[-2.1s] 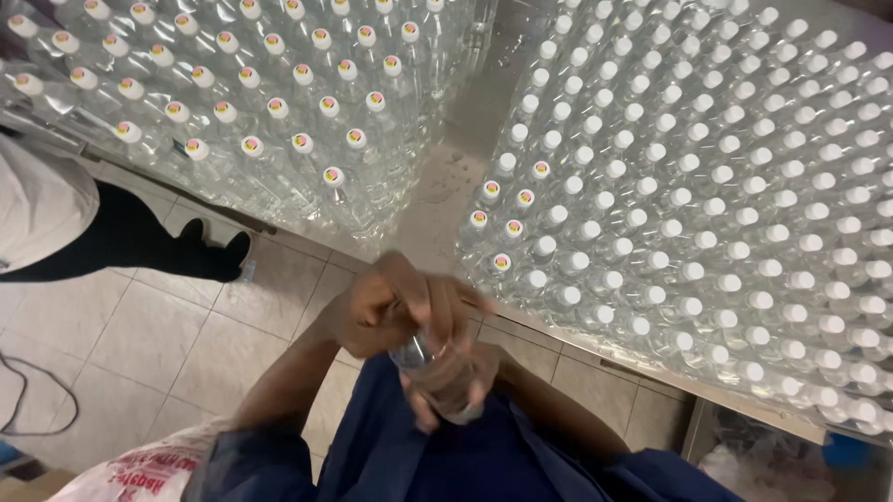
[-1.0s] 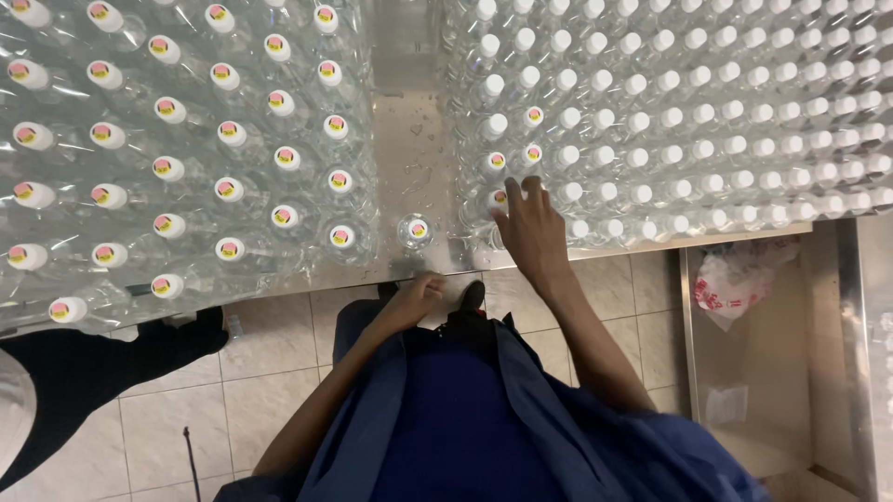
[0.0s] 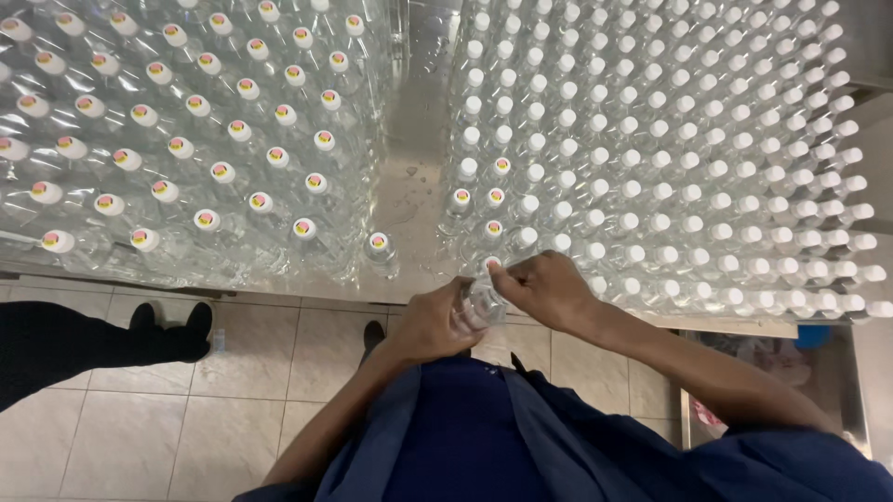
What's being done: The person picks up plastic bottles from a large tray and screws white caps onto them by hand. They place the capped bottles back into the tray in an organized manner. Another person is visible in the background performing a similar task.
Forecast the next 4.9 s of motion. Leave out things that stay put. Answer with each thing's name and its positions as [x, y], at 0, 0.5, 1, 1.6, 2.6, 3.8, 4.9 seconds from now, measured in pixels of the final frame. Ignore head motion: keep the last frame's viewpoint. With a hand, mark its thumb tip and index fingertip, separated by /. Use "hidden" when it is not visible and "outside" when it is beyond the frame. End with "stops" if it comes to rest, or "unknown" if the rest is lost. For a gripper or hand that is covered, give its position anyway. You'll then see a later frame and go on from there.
clear bottle with stickered white cap: [481, 300] [460, 283] [441, 271] [453, 271] [415, 211] [377, 214] [377, 214]
clear bottle with stickered white cap: [456, 212] [456, 212] [456, 212] [456, 212] hidden [446, 228] [464, 244]
left hand: [488, 345]/[478, 295] [468, 326]/[459, 278] [440, 312]/[429, 258] [467, 309]/[449, 256] [441, 248]/[384, 188] [445, 271]/[421, 237] [478, 284]/[459, 238]
right hand: [494, 280]/[537, 308] [472, 270]/[527, 287] [458, 233]/[499, 261] [480, 222]/[524, 246] [420, 197]/[425, 180] [454, 231]/[449, 210] [482, 204]/[520, 229]

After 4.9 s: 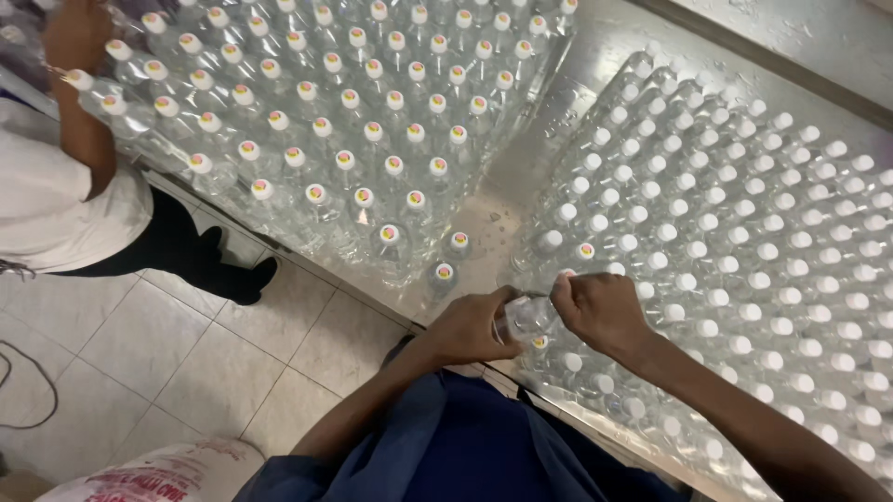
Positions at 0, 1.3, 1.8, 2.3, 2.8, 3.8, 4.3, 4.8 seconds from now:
clear bottle with stickered white cap: [527, 315] [523, 351] [543, 281] [493, 204] [471, 228] [482, 224] stops
clear bottle with plain white cap: [540, 251] [540, 251] [540, 251] [540, 251] [540, 251] [543, 253] [519, 273] [534, 316]
left hand: [527, 359]/[524, 307] [529, 392]/[539, 367] [571, 316]/[549, 253] [385, 264]/[377, 230] [407, 272]/[410, 244] [464, 254]/[450, 206] [517, 310]/[497, 245] [529, 376]/[552, 323]
right hand: [561, 288]/[587, 326] [578, 340]/[592, 353] [562, 268]/[569, 254] [496, 198]/[505, 189] [466, 233]/[468, 220] [543, 259]/[545, 236] [538, 276]/[544, 257] [556, 334]/[577, 302]

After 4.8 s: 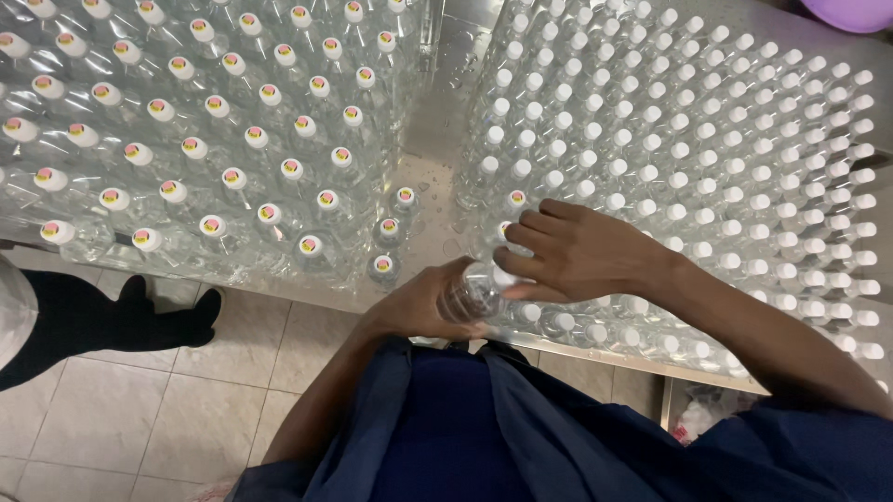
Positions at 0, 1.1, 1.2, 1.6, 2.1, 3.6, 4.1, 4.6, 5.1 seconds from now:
clear bottle with plain white cap: [479, 289] [466, 322] [475, 297] [463, 358] [485, 263] [414, 179] stops
clear bottle with plain white cap: [479, 183] [479, 183] [479, 183] [479, 183] [479, 183] [481, 181] [463, 222] [474, 269] [483, 317]
left hand: [489, 349]/[498, 288] [488, 366]/[487, 317] [483, 334]/[482, 290] [464, 405]/[480, 390] [490, 291]/[490, 237] [386, 287]/[362, 253] [450, 279]/[430, 236] [497, 313]/[479, 251] [500, 358]/[497, 290]
right hand: [501, 304]/[514, 265] [499, 299]/[528, 302] [505, 262]/[535, 286] [518, 357]/[533, 336] [524, 219]/[556, 260] [487, 192]/[478, 172] [476, 221]/[469, 198] [505, 277]/[512, 256] [523, 343]/[533, 294]

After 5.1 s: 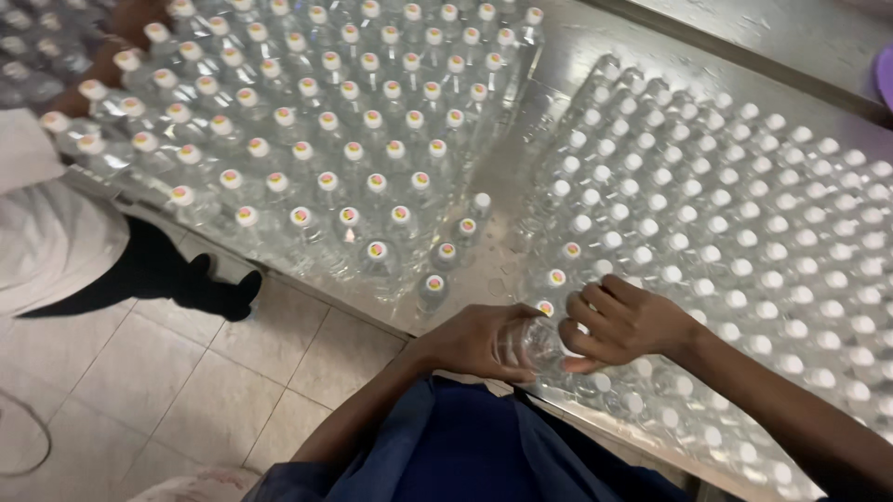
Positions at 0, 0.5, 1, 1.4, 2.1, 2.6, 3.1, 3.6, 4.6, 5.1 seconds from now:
clear bottle with plain white cap: [527, 344] [520, 349] [545, 336] [573, 338] [542, 175] [496, 184] stops
clear bottle with plain white cap: [547, 205] [547, 205] [547, 205] [547, 205] [547, 205] [547, 205] [551, 201] [519, 246] [532, 287] [517, 352]
left hand: [535, 389]/[544, 324] [528, 399]/[540, 341] [543, 387]/[560, 342] [573, 379]/[579, 322] [509, 229]/[461, 172] [410, 290]/[394, 259] [432, 301]/[423, 266] [521, 318]/[493, 254] [527, 349]/[549, 297] [512, 404]/[542, 359]
right hand: [561, 380]/[578, 335] [563, 355]/[583, 324] [592, 324]/[595, 310] [611, 315]/[639, 345] [550, 161]/[561, 150] [486, 184]/[491, 173] [548, 210]/[554, 192] [531, 256]/[542, 238] [576, 282]/[568, 262] [555, 392]/[562, 351]

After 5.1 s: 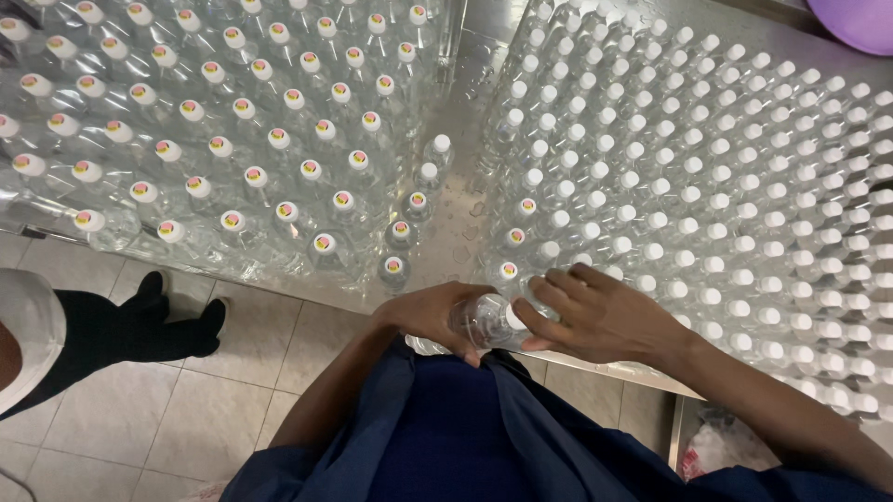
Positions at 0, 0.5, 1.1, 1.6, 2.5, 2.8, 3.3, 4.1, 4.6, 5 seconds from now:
clear bottle with plain white cap: [481, 322] [511, 311] [491, 356] [506, 273] [485, 98] [458, 115] [445, 127] stops
clear bottle with plain white cap: [502, 138] [502, 138] [502, 138] [502, 138] [502, 138] hidden hidden [482, 158] [502, 236] [516, 269]
left hand: [482, 375]/[507, 324] [508, 349]/[534, 324] [502, 378]/[519, 382] [524, 296]/[514, 244] [410, 262]/[382, 217] [374, 265]/[360, 232] [390, 255]/[385, 221] [423, 269]/[423, 234] [534, 281]/[500, 216] [528, 307]/[525, 246]
right hand: [521, 357]/[522, 315] [539, 313]/[563, 288] [552, 371]/[567, 340] [552, 237]/[564, 259] [490, 75]/[503, 62] [446, 98]/[454, 90] [435, 121]/[435, 118] [484, 159]/[486, 143] [520, 256]/[497, 216] [527, 280]/[560, 263]

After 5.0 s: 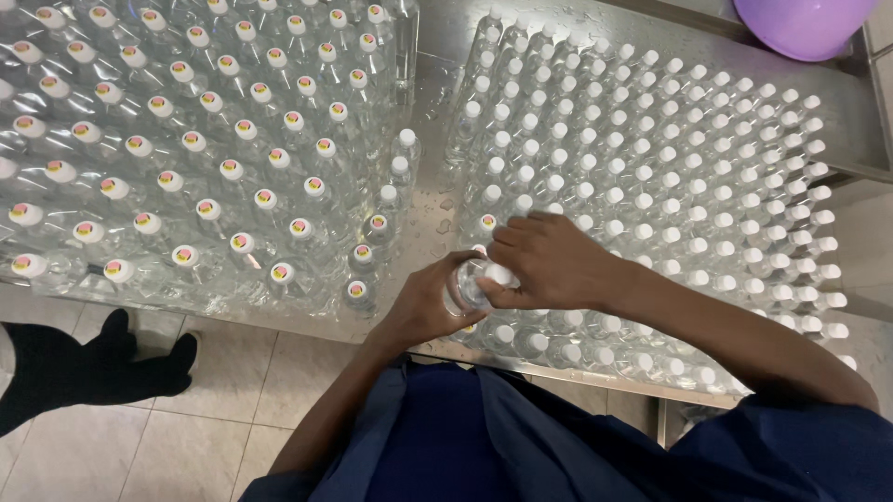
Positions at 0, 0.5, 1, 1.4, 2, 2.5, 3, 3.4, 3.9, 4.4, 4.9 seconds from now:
clear bottle with plain white cap: [472, 286] [478, 298] [465, 314] [463, 321] [454, 279] [461, 147] [414, 114] [414, 120] [410, 126] stops
left hand: [488, 322]/[481, 262] [488, 332]/[483, 279] [484, 356]/[487, 300] [482, 371]/[502, 317] [471, 314]/[463, 259] [438, 246]/[385, 184] [357, 291]/[334, 260] [391, 308]/[353, 262] [390, 307]/[341, 265] [391, 313]/[342, 271] [369, 323]/[336, 278]
right hand: [480, 296]/[512, 277] [500, 271]/[537, 298] [500, 291]/[527, 298] [493, 314]/[499, 292] [491, 242]/[520, 278] [460, 124]/[469, 112] [401, 109]/[406, 100] [394, 115]/[409, 102] [377, 124]/[391, 110] [378, 118]/[406, 104] [461, 121]/[463, 99]

